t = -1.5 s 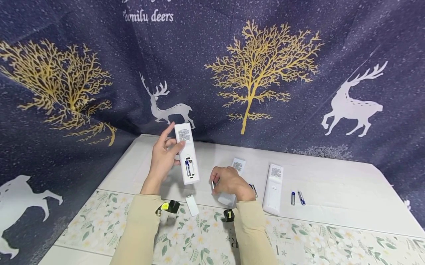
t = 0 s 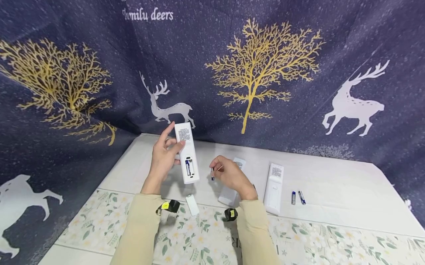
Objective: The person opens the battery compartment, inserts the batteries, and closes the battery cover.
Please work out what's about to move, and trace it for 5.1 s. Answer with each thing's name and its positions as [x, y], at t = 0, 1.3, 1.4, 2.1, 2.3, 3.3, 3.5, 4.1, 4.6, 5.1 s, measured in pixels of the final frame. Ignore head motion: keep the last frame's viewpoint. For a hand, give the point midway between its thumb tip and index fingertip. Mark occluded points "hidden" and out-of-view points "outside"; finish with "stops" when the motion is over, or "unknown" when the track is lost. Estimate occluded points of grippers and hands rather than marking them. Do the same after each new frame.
blue and silver battery: [212, 174] [200, 167] [199, 166] [192, 166] [193, 166] [192, 167] [192, 168] [192, 167] [191, 166] [191, 163]
right hand: [211, 172] [197, 164] [196, 164] [190, 163] [191, 162] [190, 168] [190, 170] [189, 171] [190, 173] [190, 161]

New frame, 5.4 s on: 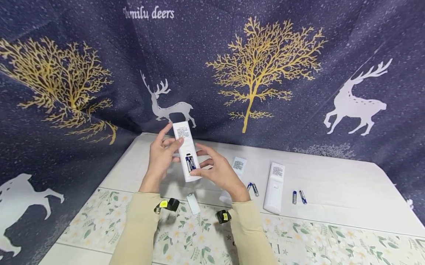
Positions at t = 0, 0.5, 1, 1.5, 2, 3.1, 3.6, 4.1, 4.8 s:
right hand: [192, 158] [194, 155] [194, 155] [195, 155] [198, 156] [213, 165] [213, 168] [209, 170] [203, 179]

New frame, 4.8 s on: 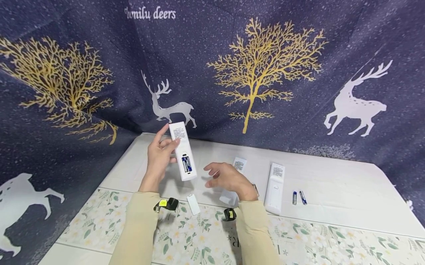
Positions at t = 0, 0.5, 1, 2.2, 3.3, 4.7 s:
white battery cover: [193, 204] [193, 204] [193, 204] [193, 204] [189, 219] [196, 198]
left hand: [171, 132] [165, 135] stops
right hand: [204, 179] [199, 185] [196, 193] [192, 203] [187, 216] [192, 193]

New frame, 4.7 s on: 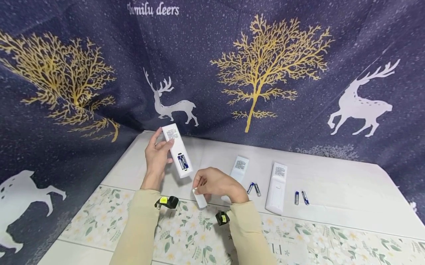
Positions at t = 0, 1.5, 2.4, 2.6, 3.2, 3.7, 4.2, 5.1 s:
white remote control: [178, 151] [185, 150] [188, 150] [190, 151] [193, 153] [192, 152] [192, 153] [188, 154]
white battery cover: [200, 199] [191, 162] [190, 163] [192, 164] [195, 167] [194, 166] [193, 167] [190, 165]
left hand: [165, 134] [173, 132] [177, 130] [178, 130] [184, 139] [184, 138] [183, 134] [179, 137]
right hand: [194, 192] [191, 157] [193, 150] [193, 148] [196, 148] [196, 148] [195, 148] [191, 160]

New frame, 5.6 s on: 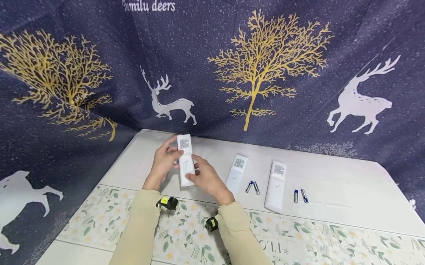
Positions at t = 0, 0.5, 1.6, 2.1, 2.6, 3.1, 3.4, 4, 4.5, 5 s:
white remote control: [186, 160] [186, 163] [185, 168] [185, 168] [185, 167] [190, 172] stops
left hand: [177, 144] [177, 147] [177, 152] [177, 153] [176, 152] [186, 141] [201, 141] [220, 140] [230, 147] [232, 158]
right hand: [189, 165] [188, 168] [186, 175] [185, 176] [185, 175] [188, 169] [201, 169] [232, 166] [255, 165] [247, 172]

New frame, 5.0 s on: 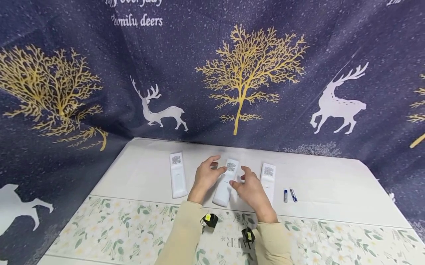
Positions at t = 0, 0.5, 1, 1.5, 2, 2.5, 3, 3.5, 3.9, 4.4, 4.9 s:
white remote control: [226, 182] [227, 181] [228, 182] [225, 180] [223, 177] [222, 174] stops
left hand: [223, 162] [222, 165] [222, 166] [219, 163] [217, 159] [216, 156] stops
right hand: [237, 174] [230, 178] [228, 180] [225, 179] [222, 179] [221, 183] [221, 183] [222, 183] stops

